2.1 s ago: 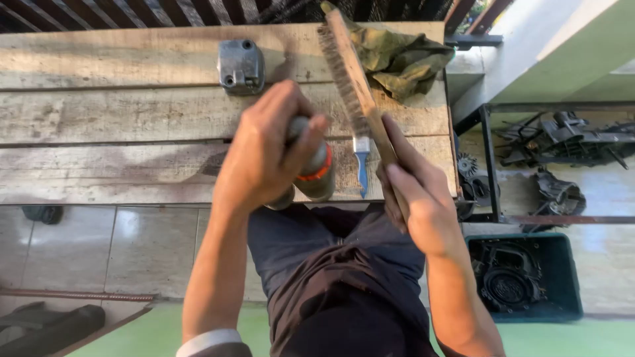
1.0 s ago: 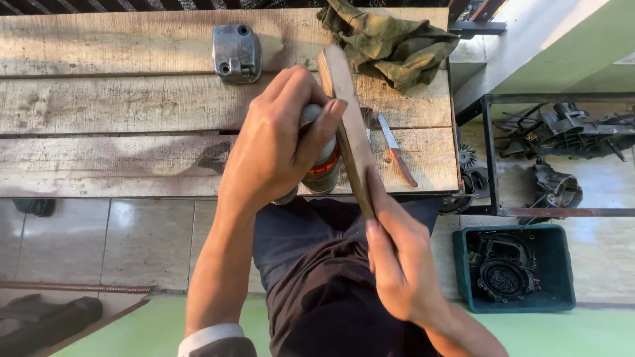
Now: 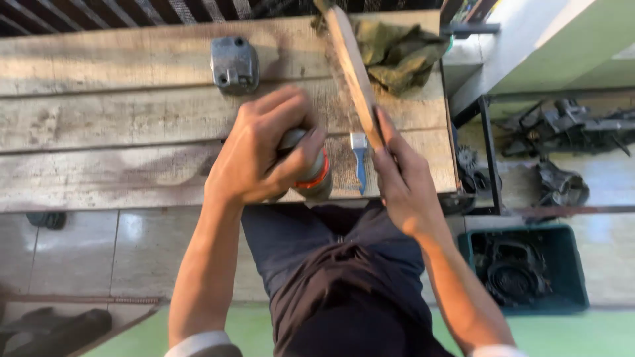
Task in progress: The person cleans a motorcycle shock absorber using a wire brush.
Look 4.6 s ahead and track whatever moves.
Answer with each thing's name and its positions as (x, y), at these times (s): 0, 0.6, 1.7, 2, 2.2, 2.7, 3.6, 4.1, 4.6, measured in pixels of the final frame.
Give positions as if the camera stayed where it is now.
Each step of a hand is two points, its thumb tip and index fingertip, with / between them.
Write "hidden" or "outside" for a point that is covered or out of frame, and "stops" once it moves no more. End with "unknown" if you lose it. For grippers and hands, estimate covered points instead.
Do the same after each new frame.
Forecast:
wooden-handled wire brush: (359, 89) (358, 162) (383, 188) (396, 178) (383, 146) (383, 138) (284, 60) (263, 42) (280, 145)
shock absorber with orange collar: (314, 177) (284, 152) (291, 133) (296, 130) (296, 129) (279, 120) (310, 163) (342, 132) (335, 121)
left hand: (318, 138)/(305, 130) (276, 115)/(277, 113) (282, 68)/(278, 75) (302, 66)/(291, 69) (297, 59)/(287, 68) (273, 53)/(278, 65) (327, 120)/(325, 85) (280, 52)/(302, 35) (294, 186)/(262, 142)
right hand: (377, 153)/(377, 112) (382, 232)/(380, 184) (406, 224)/(418, 192) (442, 179)/(430, 160) (433, 142)/(418, 130) (389, 190)/(378, 159) (320, 111)/(314, 90) (390, 78)/(364, 83) (388, 76)/(367, 81)

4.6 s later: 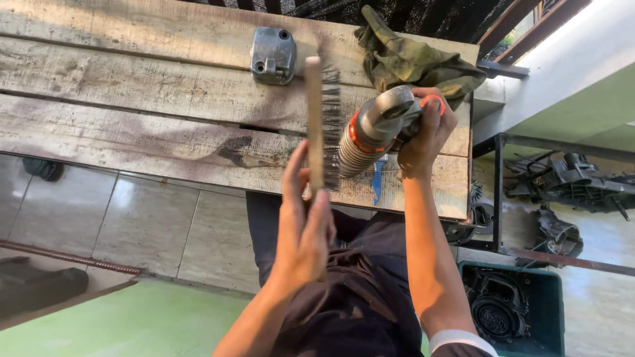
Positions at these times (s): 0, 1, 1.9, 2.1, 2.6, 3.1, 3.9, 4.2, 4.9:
wooden-handled wire brush: (317, 149) (317, 138) (327, 123) (339, 87) (331, 128) (308, 102) (296, 121) (346, 146) (326, 114)
shock absorber with orange collar: (370, 134) (363, 144) (365, 146) (366, 146) (370, 150) (374, 143) (383, 147) (383, 145) (379, 135)
left hand: (324, 193)/(300, 143) (317, 176)/(299, 126) (329, 149)/(314, 100) (336, 118)/(323, 63) (332, 163)/(317, 113) (320, 131)/(298, 82) (301, 156)/(273, 103) (340, 183)/(327, 132) (328, 151)/(311, 97)
right hand: (435, 100)/(408, 101) (428, 115)/(405, 109) (427, 122)/(404, 112) (431, 123)/(408, 114) (430, 121)/(406, 112) (438, 120)/(412, 111) (453, 113)/(414, 106) (450, 115)/(413, 110) (447, 108)/(419, 103)

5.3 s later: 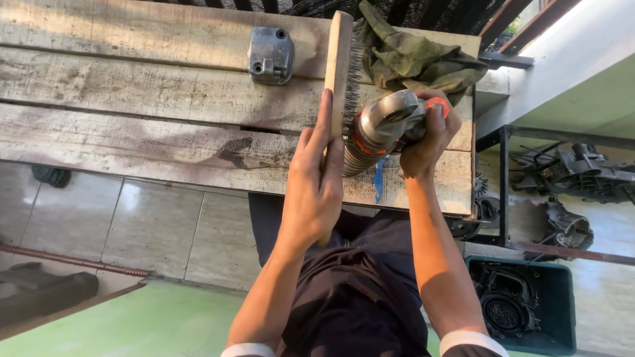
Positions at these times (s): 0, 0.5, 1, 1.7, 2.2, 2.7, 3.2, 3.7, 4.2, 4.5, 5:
wooden-handled wire brush: (336, 107) (315, 117) (332, 99) (345, 109) (336, 88) (344, 99) (339, 88) (325, 106) (340, 91) (323, 101) (332, 115)
shock absorber with orange collar: (375, 131) (377, 134) (379, 130) (383, 131) (388, 128) (386, 129) (384, 128) (380, 130) (381, 134) (375, 136) (382, 127)
left hand: (337, 143)/(322, 89) (318, 148)/(300, 98) (344, 140)/(325, 90) (346, 151)/(336, 102) (351, 134)/(338, 84) (348, 145)/(337, 95) (349, 140)/(336, 91) (327, 140)/(316, 95) (345, 146)/(337, 96) (333, 136)/(318, 93) (343, 162)/(332, 119)
right hand: (437, 106)/(413, 105) (442, 107)/(416, 104) (445, 110)/(418, 106) (450, 109)/(423, 109) (457, 105)/(425, 106) (454, 106)/(423, 110) (456, 107)/(423, 104) (449, 107)/(422, 112) (451, 111)/(422, 105) (443, 113)/(418, 106) (452, 104)/(422, 106)

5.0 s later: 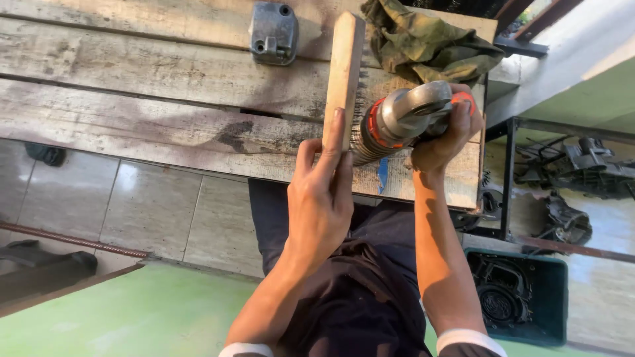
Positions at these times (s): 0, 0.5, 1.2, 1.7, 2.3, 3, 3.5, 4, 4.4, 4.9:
wooden-handled wire brush: (339, 109) (342, 99) (317, 107) (341, 77) (354, 146) (332, 137) (339, 102) (331, 153) (333, 114) (343, 159)
shock absorber with orange collar: (390, 123) (385, 126) (375, 129) (387, 123) (395, 124) (376, 136) (381, 127) (376, 120) (372, 142) (384, 119)
left hand: (349, 159)/(340, 114) (344, 153)/(331, 104) (333, 162)/(318, 114) (357, 130)/(340, 79) (361, 195)/(352, 143) (342, 187)/(330, 137) (342, 145)/(334, 97) (337, 207)/(328, 154) (337, 146)/(330, 96) (349, 209)/(341, 157)
right hand: (466, 102)/(433, 103) (463, 103)/(431, 102) (449, 107)/(422, 99) (459, 108)/(429, 100) (472, 108)/(437, 102) (447, 114)/(419, 103) (457, 109)/(429, 103) (443, 101)/(417, 95) (445, 124)/(416, 110) (451, 101)/(425, 102)

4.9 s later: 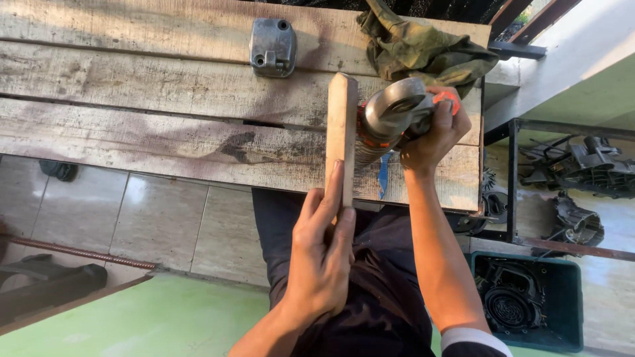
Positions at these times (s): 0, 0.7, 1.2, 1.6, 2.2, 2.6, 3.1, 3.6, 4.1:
wooden-handled wire brush: (340, 164) (348, 162) (305, 191) (335, 194) (348, 196) (346, 209) (383, 104) (549, 56) (448, 42)
shock absorber with orange collar: (382, 122) (388, 119) (400, 125) (391, 124) (400, 125) (414, 125) (409, 138) (366, 163) (367, 159)
left hand: (349, 213)/(338, 162) (358, 218)/(351, 168) (298, 250)/(296, 203) (325, 240)/(328, 201) (335, 240)/(346, 208) (327, 264)/(329, 214) (370, 193)/(379, 126) (463, 130)/(480, 68) (460, 75)/(439, 21)
right hand: (447, 102)/(423, 103) (454, 91)/(427, 94) (454, 99)/(405, 75) (441, 82)/(395, 75) (456, 82)/(406, 71) (450, 73)/(412, 75) (429, 66)/(385, 84) (440, 73)/(419, 56) (394, 131)/(429, 94)

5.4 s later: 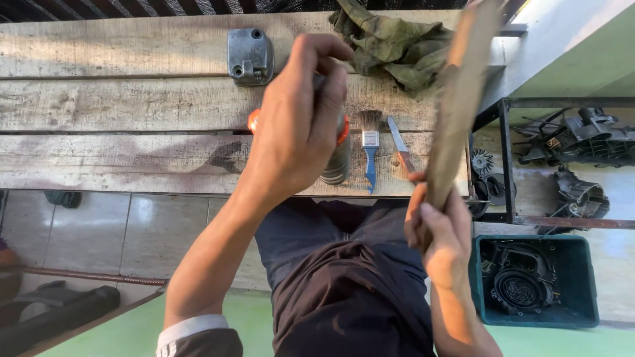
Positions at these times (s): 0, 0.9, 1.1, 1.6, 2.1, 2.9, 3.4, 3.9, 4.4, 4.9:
wooden-handled wire brush: (454, 124) (377, 185) (392, 174) (411, 189) (413, 200) (398, 111) (397, 188) (427, 136) (379, 89) (393, 155)
shock absorber with orange collar: (334, 134) (333, 137) (342, 139) (355, 147) (362, 154) (363, 154) (356, 155) stops
left hand: (347, 73)/(343, 53) (324, 39)/(327, 49) (339, 52)/(329, 81) (394, 36)/(367, 72) (400, 59)/(375, 87) (391, 63)/(377, 91) (381, 52)/(369, 82) (377, 51)/(369, 81) (372, 48)/(372, 78) (364, 43)/(362, 74)
right hand: (429, 208)/(417, 176) (386, 250)/(382, 241) (407, 245)/(396, 237) (417, 248)/(418, 208) (419, 270)/(421, 208) (403, 153)/(408, 105) (393, 252)/(408, 202) (432, 200)/(437, 146) (394, 145)/(390, 97) (393, 217)/(402, 172)

